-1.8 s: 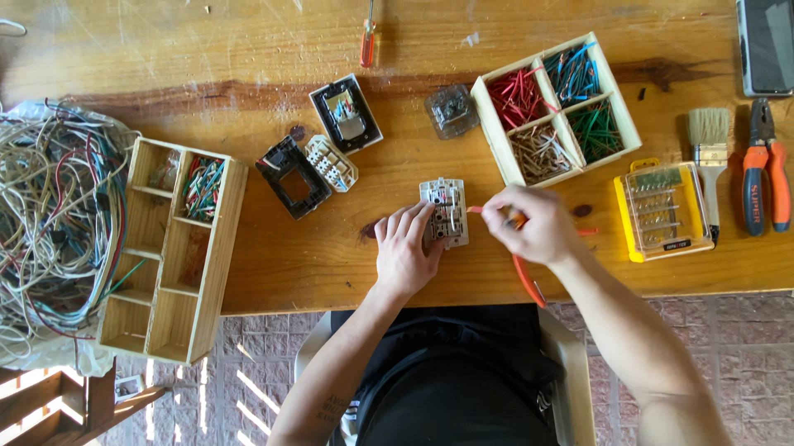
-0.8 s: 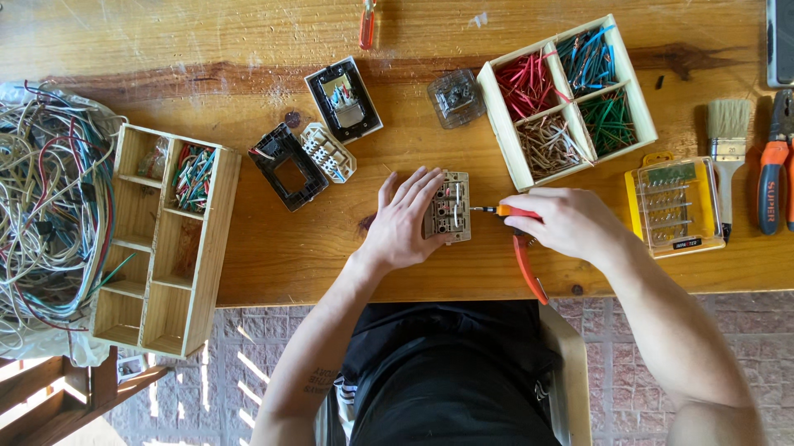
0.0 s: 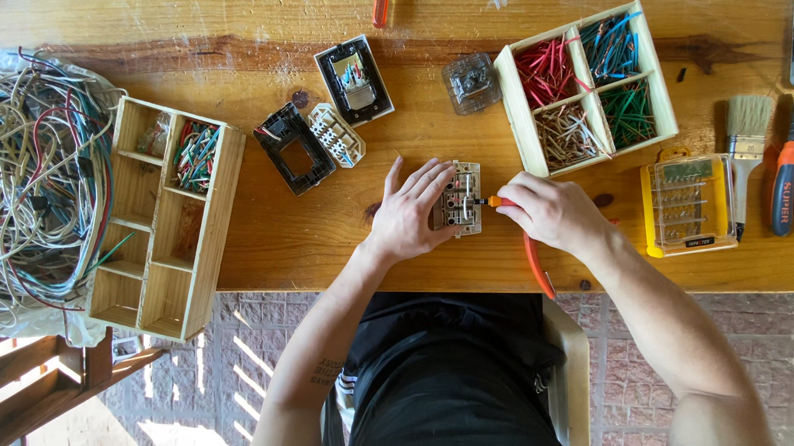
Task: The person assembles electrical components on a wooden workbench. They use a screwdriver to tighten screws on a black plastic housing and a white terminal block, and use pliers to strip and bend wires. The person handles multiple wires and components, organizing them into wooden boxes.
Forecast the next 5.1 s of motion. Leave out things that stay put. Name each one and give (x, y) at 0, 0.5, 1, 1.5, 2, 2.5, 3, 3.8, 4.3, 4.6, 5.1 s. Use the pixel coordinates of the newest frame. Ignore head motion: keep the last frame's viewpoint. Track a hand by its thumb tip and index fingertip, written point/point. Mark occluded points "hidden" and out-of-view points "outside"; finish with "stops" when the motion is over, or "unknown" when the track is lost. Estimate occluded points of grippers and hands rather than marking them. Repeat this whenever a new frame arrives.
orange-handled screwdriver: (506, 202) (503, 203) (503, 205) (504, 206) (504, 207) (504, 209) hidden hidden hidden (528, 186) (528, 186)
right hand: (502, 211)/(500, 199) (496, 213)/(498, 200) (496, 210)/(496, 199) (495, 211)/(496, 200) (490, 214)/(492, 201) (484, 218)/(484, 204) (481, 211)/(484, 206) (484, 210)/(486, 207) (470, 209)/(471, 204) (460, 200)/(463, 203) (576, 61)/(585, 55)

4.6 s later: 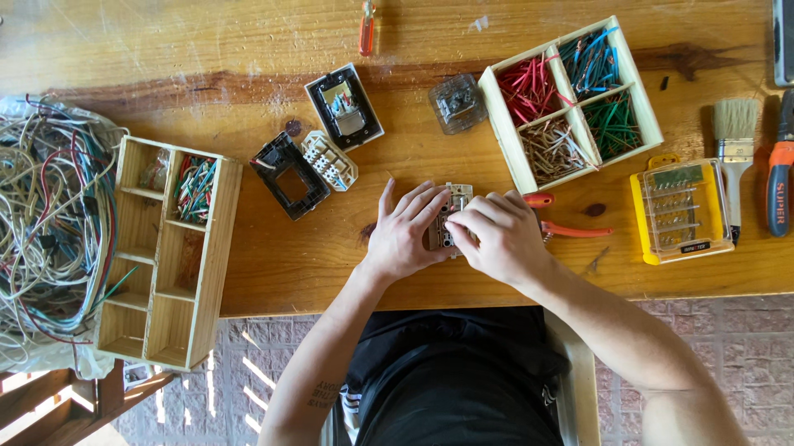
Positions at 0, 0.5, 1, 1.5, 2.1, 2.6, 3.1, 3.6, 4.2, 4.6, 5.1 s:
orange-handled screwdriver: (517, 202) (517, 202) (514, 205) (514, 208) (501, 210) (500, 212) (499, 212) (498, 212) (499, 220) stops
white terminal block: (452, 218) (454, 218) (454, 221) (453, 222) (451, 222) (450, 224) (453, 224) (453, 225) (454, 230) stops
right hand: (450, 219)/(454, 223) (554, 80)/(563, 73) (517, 213)/(511, 204) (521, 216)/(517, 208) (497, 217)/(494, 208) (496, 218)/(493, 210) (493, 219)/(492, 206) (490, 221)/(489, 212) (485, 227)/(487, 224) (500, 232)/(489, 221) (516, 196)/(525, 194)

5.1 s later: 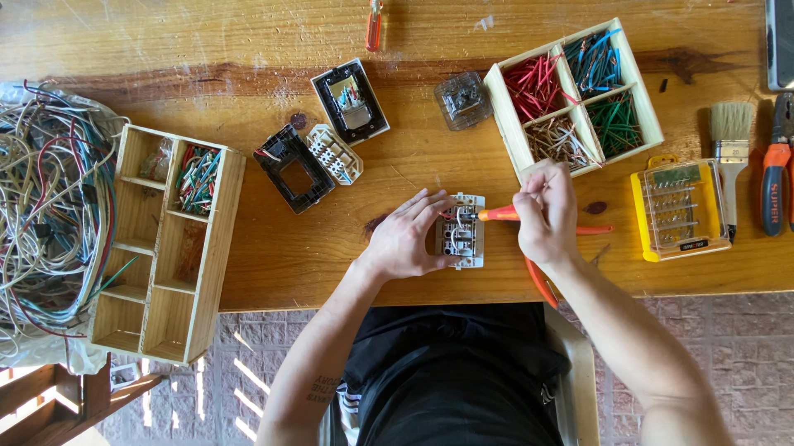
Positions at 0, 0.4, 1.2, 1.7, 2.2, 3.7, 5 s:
right hand: (522, 192)/(532, 190) (526, 218)/(532, 210) (528, 220)/(514, 213) (532, 225)/(522, 204) (531, 222)/(522, 198) (505, 223)/(504, 211) (501, 219)/(496, 210)

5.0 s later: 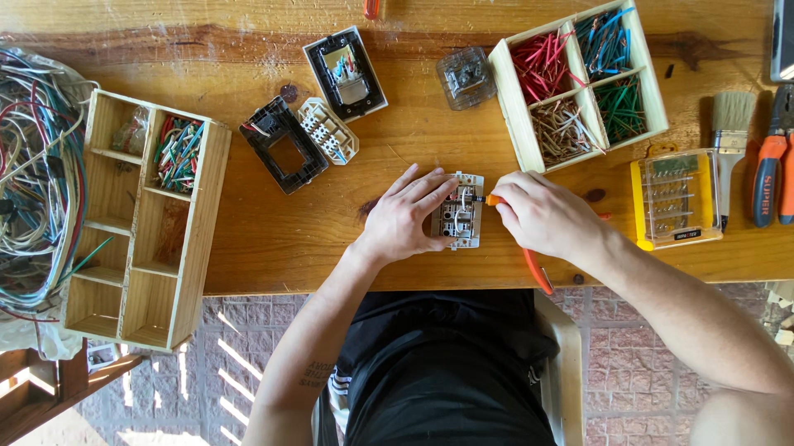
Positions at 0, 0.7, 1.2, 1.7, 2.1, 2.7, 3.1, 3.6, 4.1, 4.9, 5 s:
right hand: (498, 206)/(494, 195) (494, 211)/(493, 197) (491, 206)/(493, 199) (491, 205)/(491, 196) (486, 206)/(488, 200) (486, 207)/(487, 200) (486, 202)/(487, 200) (491, 204)/(485, 197) (492, 201)/(499, 196) (492, 202)/(496, 181) (477, 200)/(479, 183)

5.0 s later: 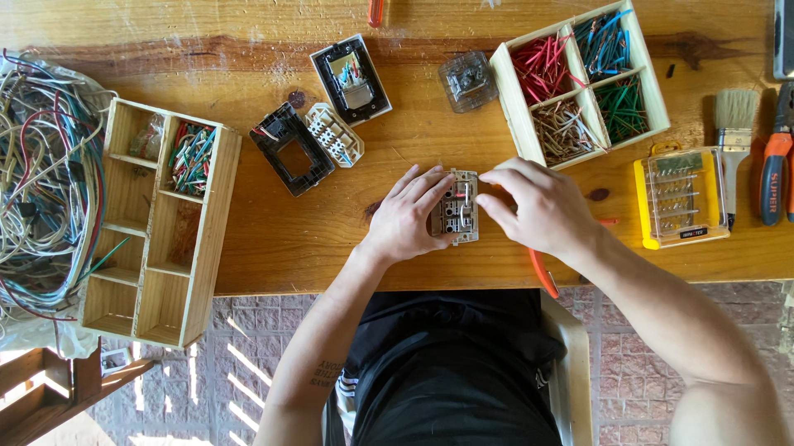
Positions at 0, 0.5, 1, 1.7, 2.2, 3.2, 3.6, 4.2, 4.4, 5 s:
orange-handled screwdriver: (510, 187) (511, 185) (511, 185) (509, 196) (517, 205) (512, 199) stops
short red wire piece: (457, 197) (499, 166) hidden hidden hidden hidden hidden hidden hidden hidden
right hand: (480, 197)/(483, 181) (493, 167)/(489, 161) (564, 76)/(571, 59) (510, 205)/(512, 194) (517, 209)/(515, 198) (515, 209)/(514, 198) (513, 207)/(513, 197) (507, 207)/(508, 198) (501, 208)/(505, 192) (510, 207)/(512, 195)

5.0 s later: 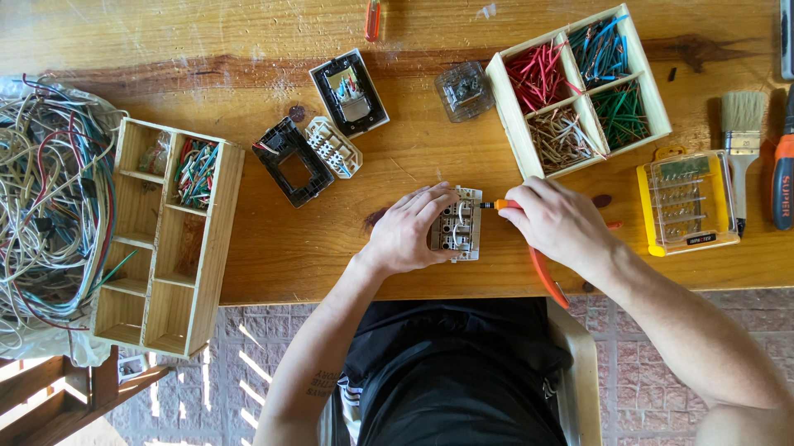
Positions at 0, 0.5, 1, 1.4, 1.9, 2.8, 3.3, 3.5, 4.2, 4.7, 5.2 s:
orange-handled screwdriver: (512, 204) (512, 210) (517, 212) (510, 218) (510, 219) (508, 217) (510, 216) (510, 217) (509, 216) (510, 218) (513, 234)
right hand: (509, 215)/(511, 203) (498, 219)/(503, 202) (511, 218)/(515, 208) (504, 223)/(506, 218) (506, 228)/(506, 216) (498, 221)/(497, 214) (506, 226)/(501, 209) (504, 223)/(504, 214) (498, 222)/(502, 214) (501, 228)/(502, 212) (502, 237)/(513, 240)

